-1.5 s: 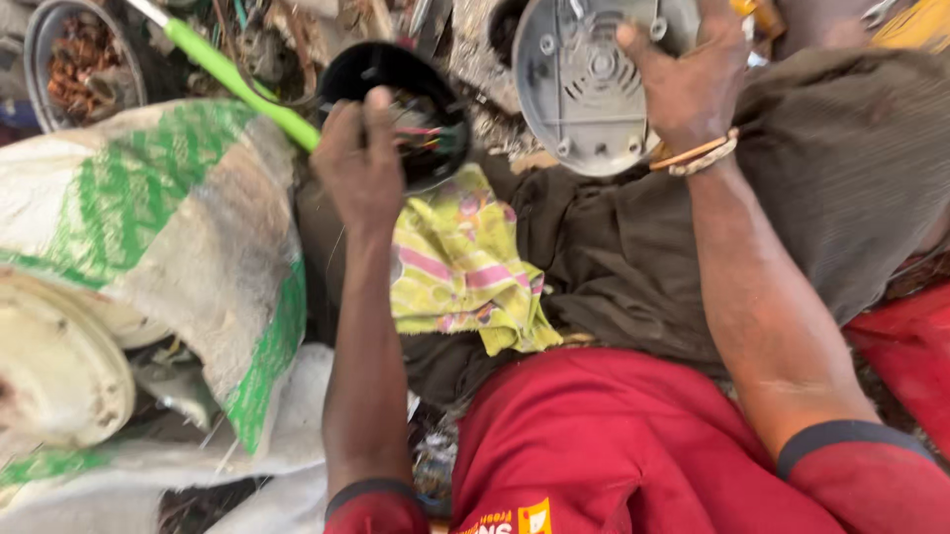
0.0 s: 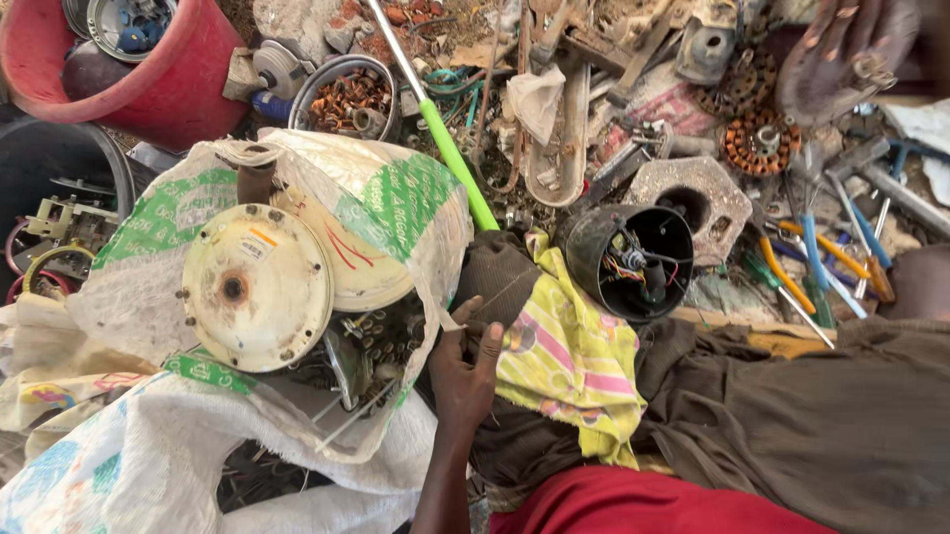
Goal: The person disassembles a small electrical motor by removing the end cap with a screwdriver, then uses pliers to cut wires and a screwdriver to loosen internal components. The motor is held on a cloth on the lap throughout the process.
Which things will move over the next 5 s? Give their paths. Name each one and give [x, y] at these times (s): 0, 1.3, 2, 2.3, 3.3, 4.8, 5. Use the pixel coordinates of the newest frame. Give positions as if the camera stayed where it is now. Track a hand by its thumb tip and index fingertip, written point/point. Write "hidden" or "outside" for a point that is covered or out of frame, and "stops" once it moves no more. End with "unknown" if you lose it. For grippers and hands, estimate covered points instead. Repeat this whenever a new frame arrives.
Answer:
black round motor housing: [629, 261] [662, 242] [655, 239] [653, 237] [648, 230] [642, 238] [642, 237]
black power cord stub: hidden [653, 232] [622, 216] [622, 212] hidden hidden hidden
left hand: [502, 325]/[483, 298] [629, 222]/[621, 188] [605, 220]/[621, 186] [606, 220]/[622, 189] [613, 218]/[617, 194] [601, 237]/[588, 197] [596, 237]/[590, 197]
right hand: [558, 121]/[552, 80] [668, 251]/[678, 220] [633, 226]/[637, 230] [632, 227]/[635, 231] [620, 220]/[622, 227] [608, 218]/[614, 240] [606, 220]/[616, 245]

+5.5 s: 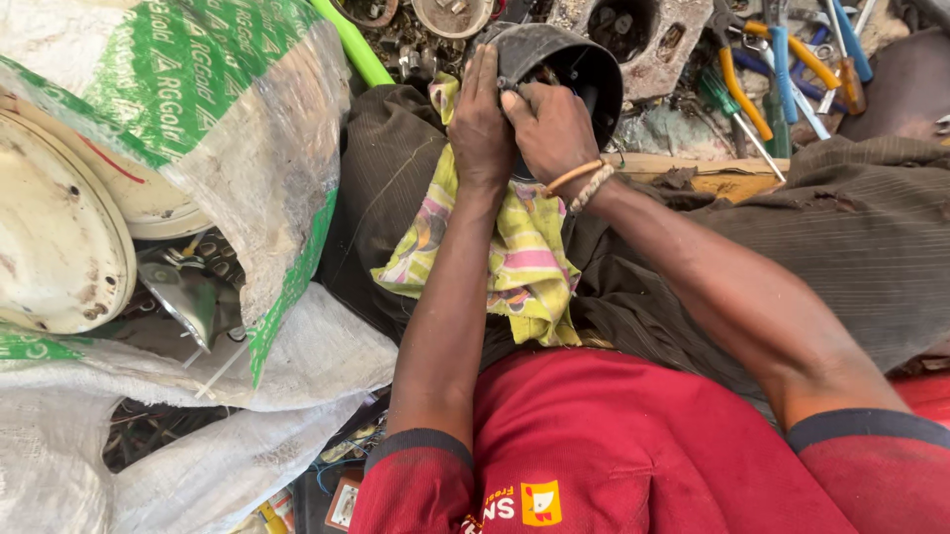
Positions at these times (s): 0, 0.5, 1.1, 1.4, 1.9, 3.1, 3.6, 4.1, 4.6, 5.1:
black round motor housing: [555, 95] [508, 95] [548, 89] [532, 84] [537, 100] [537, 100] [537, 100] [526, 112] [536, 109] [536, 99]
black power cord stub: [509, 86] [609, 128] [705, 93] [717, 94] [776, 62] hidden hidden hidden hidden hidden
small dark grey cylindrical part: hidden hidden hidden [536, 56] [595, 103] [600, 166] hidden hidden hidden hidden
bundle of coloured wires: hidden [526, 136] [526, 136] [526, 136] [526, 136] [526, 136] [526, 136] [526, 136] [558, 138] [563, 134]
left hand: [500, 96]/[486, 48] [441, 73]/[431, 40] [577, 95]/[567, 67] [572, 83]/[556, 78] [606, 128]/[576, 81] [595, 191]/[584, 140] [562, 201]/[555, 161] [537, 141]/[506, 103] [537, 138]/[527, 121] [570, 135]/[545, 125]
right hand: [507, 103]/[523, 120] [594, 118]/[588, 118] [766, 53]/[732, 57] [751, 60]/[709, 67] [758, 63]/[778, 43] [622, 141]/[630, 112] [313, 378]/[283, 304] [698, 87]/[704, 67] [593, 152]/[620, 111] [584, 176]/[592, 173]

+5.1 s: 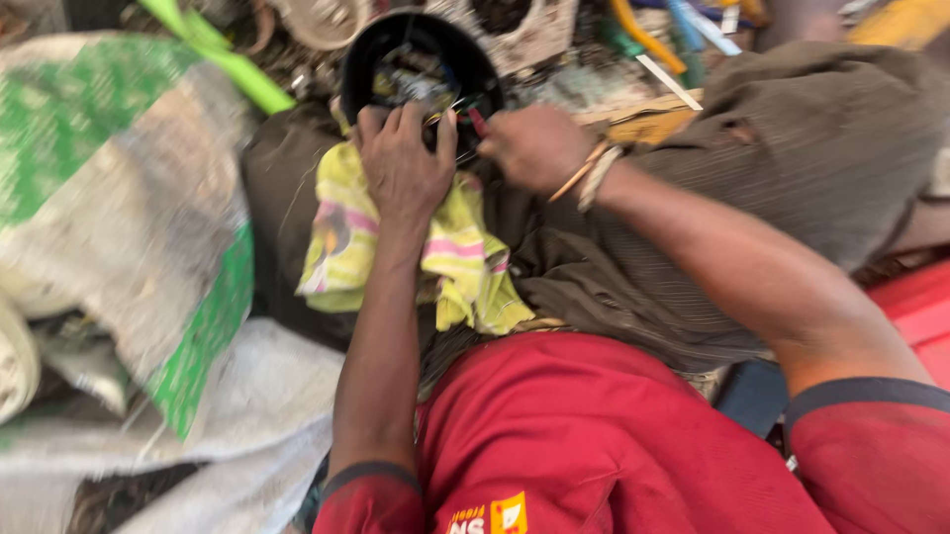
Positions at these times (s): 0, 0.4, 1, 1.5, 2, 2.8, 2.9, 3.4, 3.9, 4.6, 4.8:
blue-handled cutting pliers: [686, 21] outside outside outside [557, 23] [540, 71] [541, 70] [549, 74] [534, 84] [544, 25] [537, 53]
bundle of coloured wires: [450, 116] [452, 111] [453, 104] [450, 106] [436, 125] [435, 126] [437, 126] [432, 115] [430, 126] [389, 98] [412, 113]
left hand: [457, 115]/[431, 111] [459, 130]/[433, 119] [457, 115]/[435, 111] [437, 124]/[432, 114] [426, 132]/[421, 117] [437, 126]/[431, 114] [439, 127]/[433, 116] [429, 118]/[424, 113] [431, 118]/[426, 114] [384, 112]/[386, 106] [405, 117]/[401, 107]
right hand: [490, 151]/[500, 146] [569, 24]/[587, 33] outside outside [562, 80]/outside [575, 82]/[532, 26] [573, 83]/[532, 29] [583, 97]/[549, 40] [572, 100]/[530, 45] [614, 47]/[616, 16] [595, 63]/[558, 2]

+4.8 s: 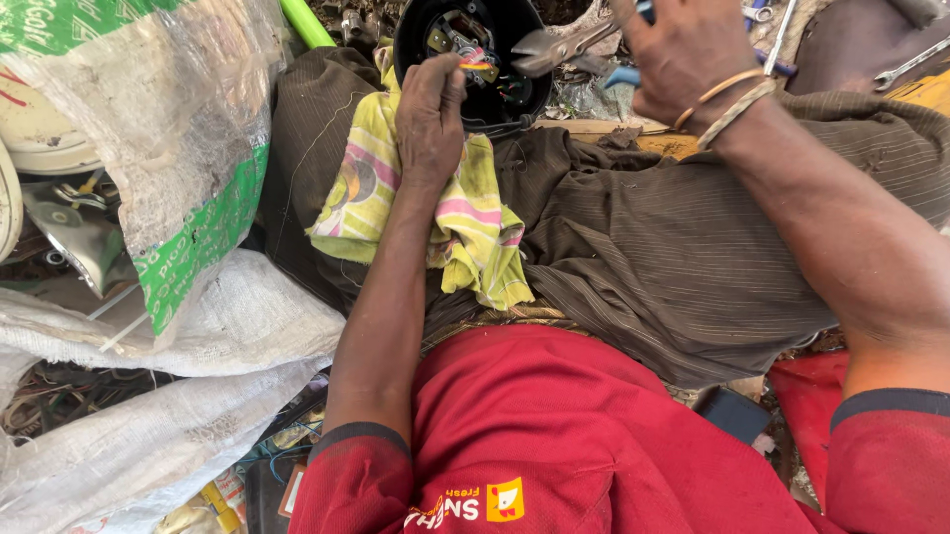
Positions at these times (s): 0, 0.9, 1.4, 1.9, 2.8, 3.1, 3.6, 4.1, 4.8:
blue-handled cutting pliers: [601, 42] [594, 57] [596, 48] [575, 48] [543, 101] [530, 113] [507, 108] [563, 113] [582, 118]
bundle of coloured wires: [473, 64] [483, 59] [459, 56] [471, 61] [429, 96] [421, 95] [414, 98] [442, 101] [495, 146]
left hand: [461, 72]/[458, 63] [470, 71]/[474, 57] [451, 71]/[461, 60] [460, 76]/[467, 58] [385, 87]/[409, 92] [385, 85]/[410, 91] [387, 90]/[411, 96] [418, 113]/[436, 116] [530, 159]/[523, 154]
right hand: [649, 68]/outside [626, 89]/[615, 26] [622, 79]/[625, 19] [611, 80]/[602, 21] [572, 142]/[573, 75] [524, 148]/[539, 144] [491, 142]/[513, 122] [565, 154]/[587, 94] [603, 157]/[605, 95]

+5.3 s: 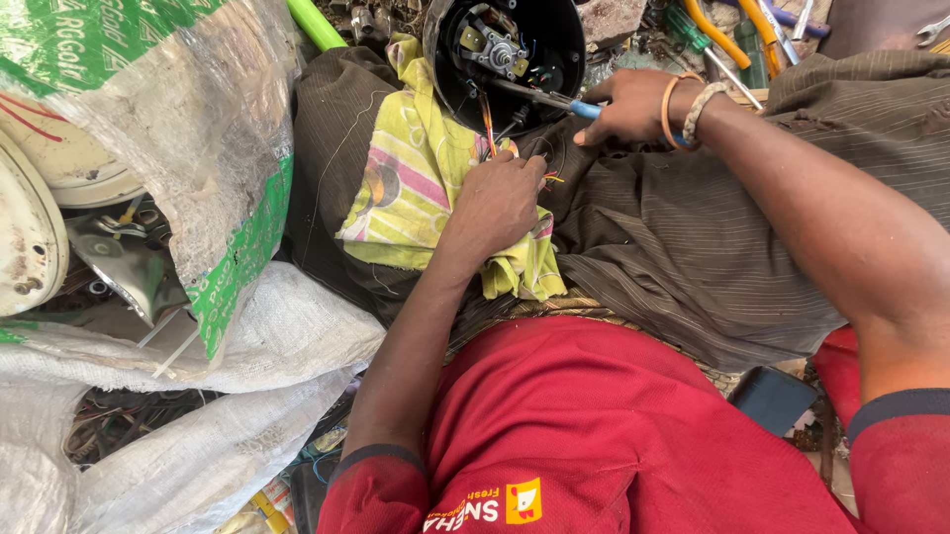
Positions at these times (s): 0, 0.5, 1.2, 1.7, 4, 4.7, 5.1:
black round motor housing: [505, 56] [505, 56] [505, 56] [505, 56] [510, 60] [492, 38] [492, 38]
blue-handled cutting pliers: [573, 105] [542, 100] [557, 110] [556, 109] hidden outside outside
left hand: [541, 186]/[529, 182] [538, 204]/[530, 183] [546, 185]/[532, 180] [549, 190]/[538, 186] [482, 14]/outside [277, 78]/[231, 30] [209, 252]/[155, 212]
right hand: [581, 146]/[595, 101] [560, 136]/[591, 108] [567, 149]/[579, 109] [568, 149]/[581, 127] [758, 85]/[792, 11] [710, 128]/[727, 68] [676, 229]/[686, 177]

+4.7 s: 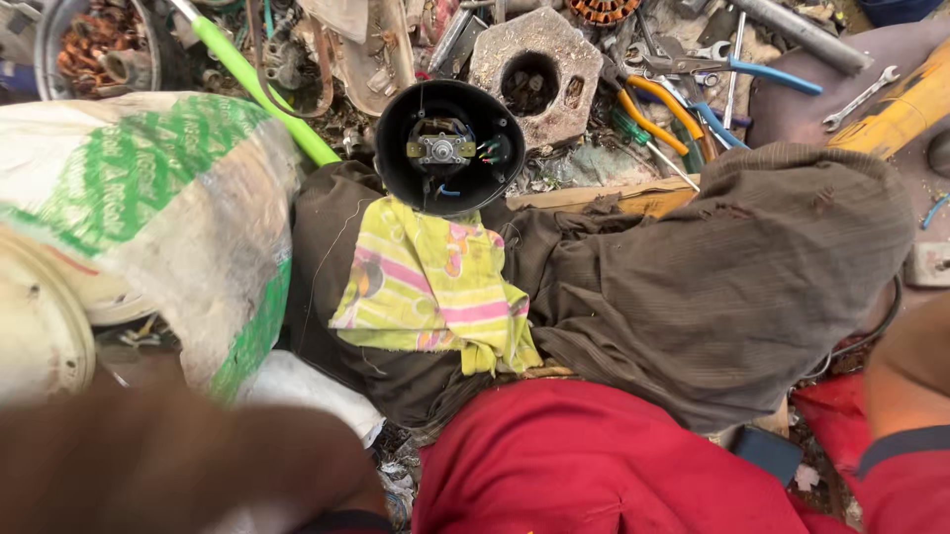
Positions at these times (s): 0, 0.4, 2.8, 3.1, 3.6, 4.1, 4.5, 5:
green-handled screwdriver: [649, 144] [649, 144] [649, 144] [649, 144] [649, 147] [623, 168] [587, 165] [640, 33]
left hand: [244, 225]/[208, 195] [186, 371]/[142, 344] [375, 132]/[370, 130] [378, 127]/[362, 124] [346, 118]/[364, 121] [348, 117]/[366, 125] [358, 126]/[359, 134] [389, 133]/[376, 124]
right hand: [653, 197]/[659, 146] [639, 289]/[641, 240] outside [698, 36]/[717, 11] [638, 162]/[666, 141] [670, 106]/[688, 96] [602, 184]/[612, 163] [646, 65]/[629, 20]

